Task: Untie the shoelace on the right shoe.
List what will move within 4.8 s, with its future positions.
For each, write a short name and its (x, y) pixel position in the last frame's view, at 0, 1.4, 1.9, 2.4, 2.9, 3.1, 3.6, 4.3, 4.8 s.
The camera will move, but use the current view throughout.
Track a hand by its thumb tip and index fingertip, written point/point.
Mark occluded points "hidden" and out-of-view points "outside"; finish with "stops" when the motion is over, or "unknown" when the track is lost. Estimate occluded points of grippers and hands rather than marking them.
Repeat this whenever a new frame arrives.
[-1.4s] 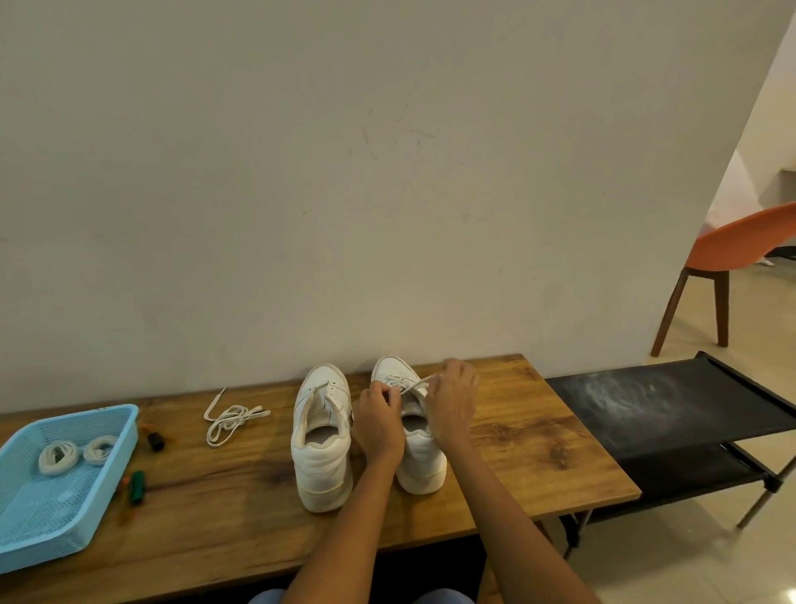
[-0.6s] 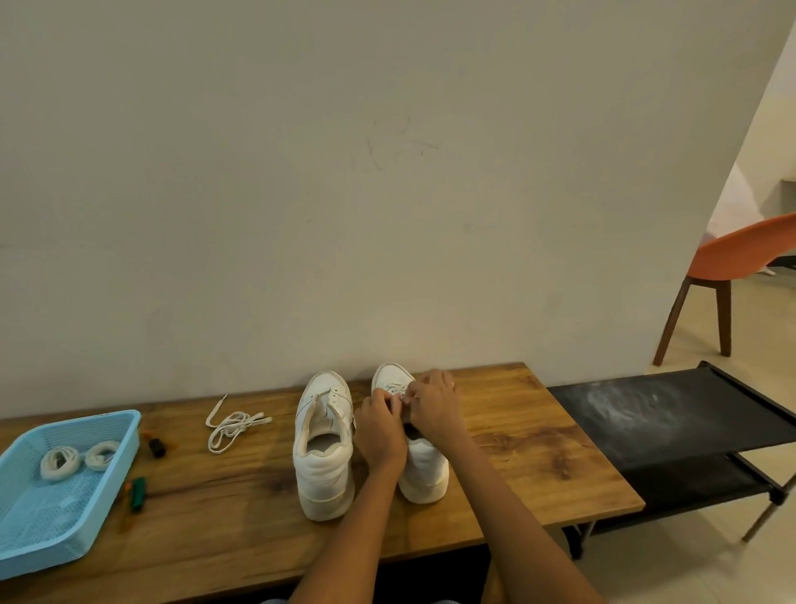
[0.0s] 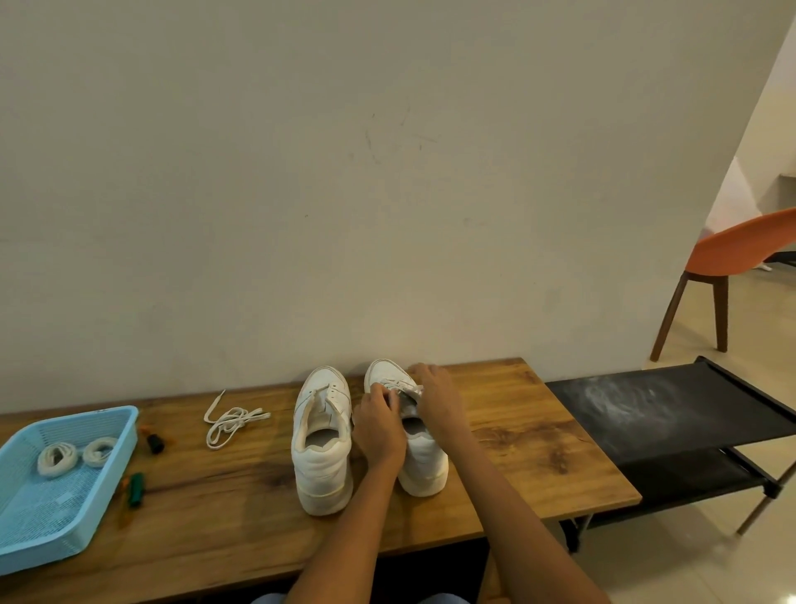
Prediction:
left hand: (390, 389)/(386, 396) (399, 377)/(397, 385) (413, 385)/(406, 382) (361, 369)/(357, 371) (408, 371)/(414, 379) (374, 336)/(384, 338) (410, 375)/(412, 386) (389, 385)/(376, 391) (391, 385)/(378, 386)
right hand: (414, 394)/(411, 369) (433, 387)/(429, 403) stops

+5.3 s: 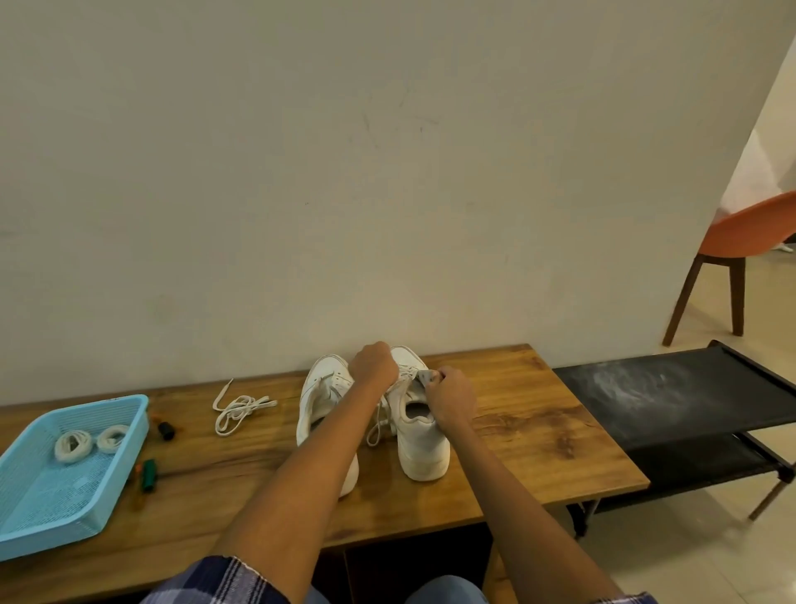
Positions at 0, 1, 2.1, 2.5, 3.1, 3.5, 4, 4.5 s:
white shoelace threaded in a sneaker: (400, 374) (406, 373) (401, 371) (409, 372) (405, 371) (410, 369) (426, 368) (397, 372)
left hand: (382, 368)/(382, 363) (384, 371)/(388, 379) (385, 371)/(388, 376) (386, 370)/(390, 378) (386, 371)/(390, 378) (386, 369)/(364, 366) (388, 369)/(371, 369) (388, 371)/(372, 371)
right hand: (436, 373)/(433, 386) (419, 371)/(416, 368) (404, 368)/(407, 360) (430, 356)/(429, 349) (412, 360)/(419, 351) (432, 355)/(432, 359) (470, 337)/(468, 333) (418, 368)/(406, 355)

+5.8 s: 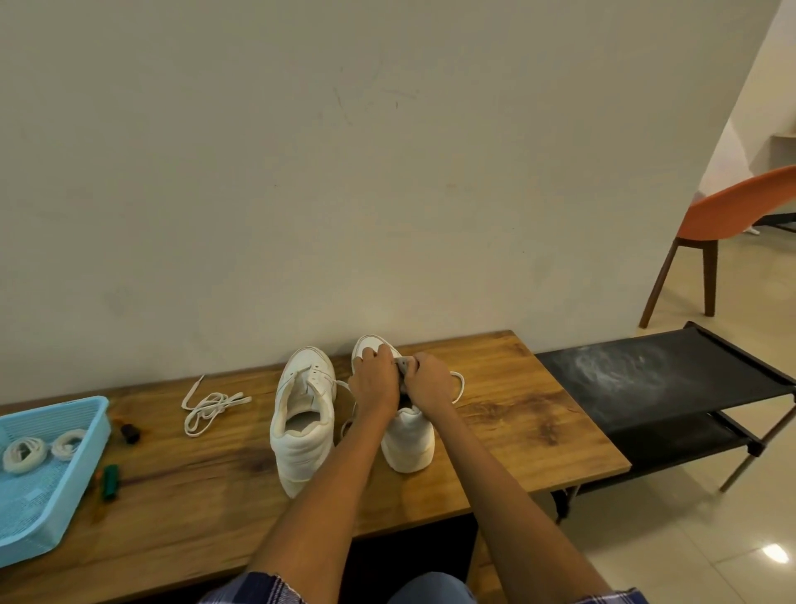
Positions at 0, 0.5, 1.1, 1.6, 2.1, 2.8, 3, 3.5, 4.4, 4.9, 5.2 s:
white shoelace threaded in a sneaker: (391, 361) (388, 359) (374, 359) (388, 358) (387, 348) (388, 356) (374, 354) (380, 365) (385, 359) stops
left hand: (389, 353)/(384, 353) (383, 360)/(380, 346) (333, 358)/(344, 355) (389, 353)/(385, 355) (366, 323)/(366, 321) (384, 335)/(383, 345) (331, 316)/(338, 320) (366, 355)/(353, 355) (370, 358)/(367, 366) (367, 361)/(360, 361) (368, 360)/(362, 360)
right hand: (414, 357)/(412, 373) (417, 355)/(412, 369) (418, 356)/(413, 368) (414, 356)/(410, 371) (415, 356)/(409, 369) (417, 355)/(412, 369) (417, 355)/(412, 368) (415, 356)/(410, 368) (400, 364)/(394, 351) (399, 345)/(409, 341) (410, 344)/(411, 348)

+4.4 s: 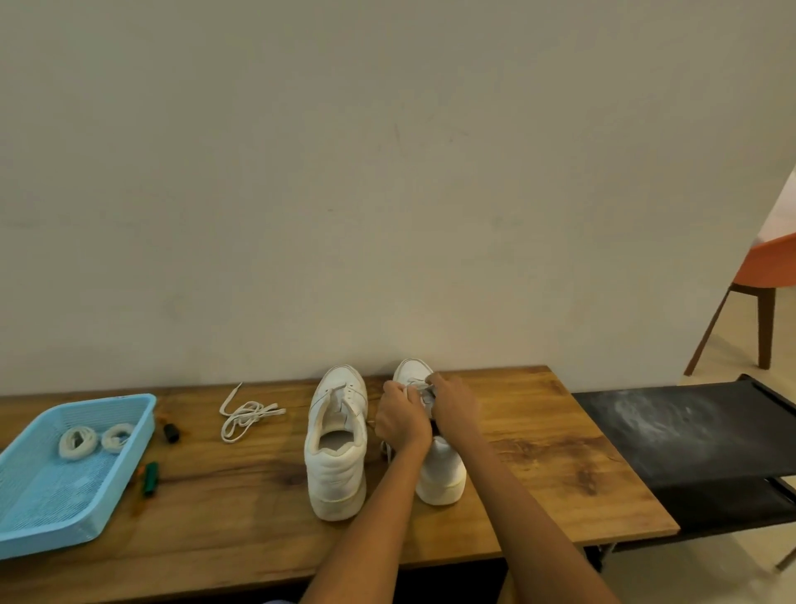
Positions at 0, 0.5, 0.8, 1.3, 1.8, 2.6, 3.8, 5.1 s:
left hand: (405, 383)/(401, 391) (401, 385)/(394, 385) (403, 385)/(396, 384) (403, 386)/(401, 386) (405, 385)/(400, 384) (406, 385)/(405, 386) (410, 384)/(409, 391) (415, 391)/(418, 395)
right hand: (434, 392)/(428, 377) (435, 372)/(444, 369) (446, 372)/(446, 376) (437, 373)/(439, 375) (451, 373)/(448, 376) (439, 377)/(445, 364) (436, 384)/(437, 385) (440, 388)/(432, 386)

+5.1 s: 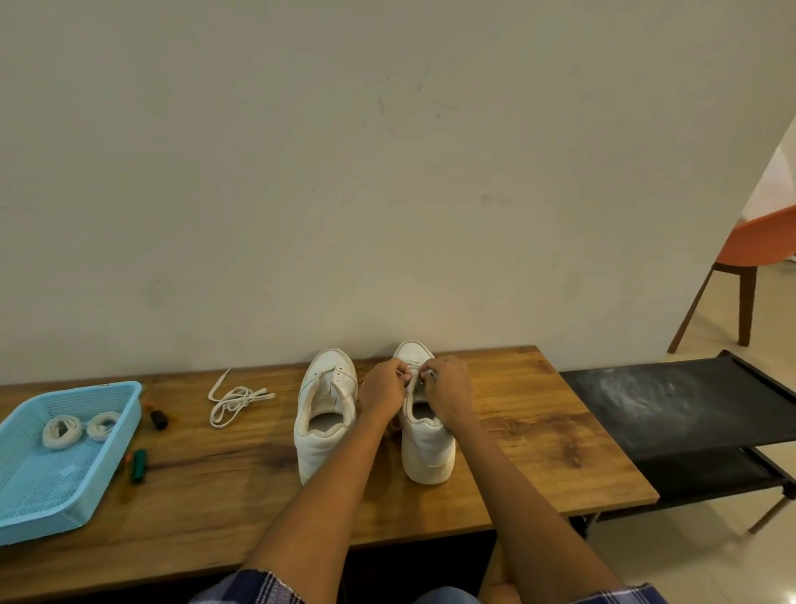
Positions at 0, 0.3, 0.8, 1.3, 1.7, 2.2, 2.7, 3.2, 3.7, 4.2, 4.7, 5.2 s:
white shoelace threaded in a sneaker: (410, 370) (408, 369) (410, 369) (428, 364) (416, 369) (420, 369) (422, 371) (423, 369) (410, 368) (421, 370) (403, 358) (420, 368)
left hand: (405, 372)/(408, 376) (398, 365)/(403, 369) (410, 365)/(411, 371) (411, 357)/(413, 365) (396, 371)/(398, 379) (411, 365)/(417, 361) (414, 369)/(413, 371) (427, 366)/(424, 356) (375, 362)/(377, 361) (426, 367)/(421, 366) (355, 340)/(363, 337) (436, 362)/(422, 364)
right hand: (429, 369)/(422, 367) (427, 368)/(422, 367) (430, 369)/(426, 365) (451, 356)/(447, 356) (450, 356)/(479, 339) (439, 374)/(438, 382) (444, 372)/(441, 374) stops

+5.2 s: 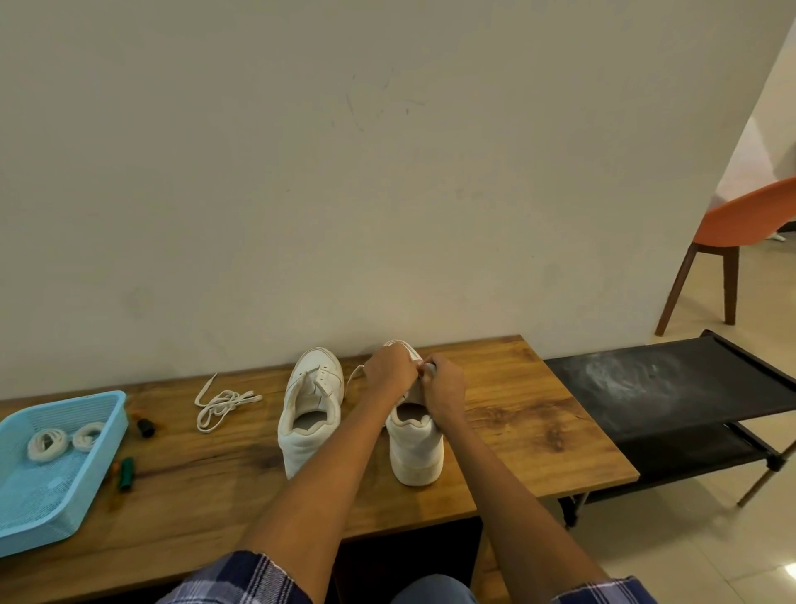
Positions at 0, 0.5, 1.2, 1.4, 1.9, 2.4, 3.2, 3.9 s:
left hand: (418, 356)/(405, 359) (371, 344)/(383, 339) (409, 349)/(388, 360) (396, 360)/(386, 364) (379, 361)/(381, 369) stops
right hand: (429, 366)/(421, 370) (423, 364)/(422, 367) (426, 365)/(424, 367) (425, 363)/(425, 367) (402, 369)/(403, 363) (418, 352)/(418, 355) (396, 367)/(402, 365) (421, 354)/(421, 358)

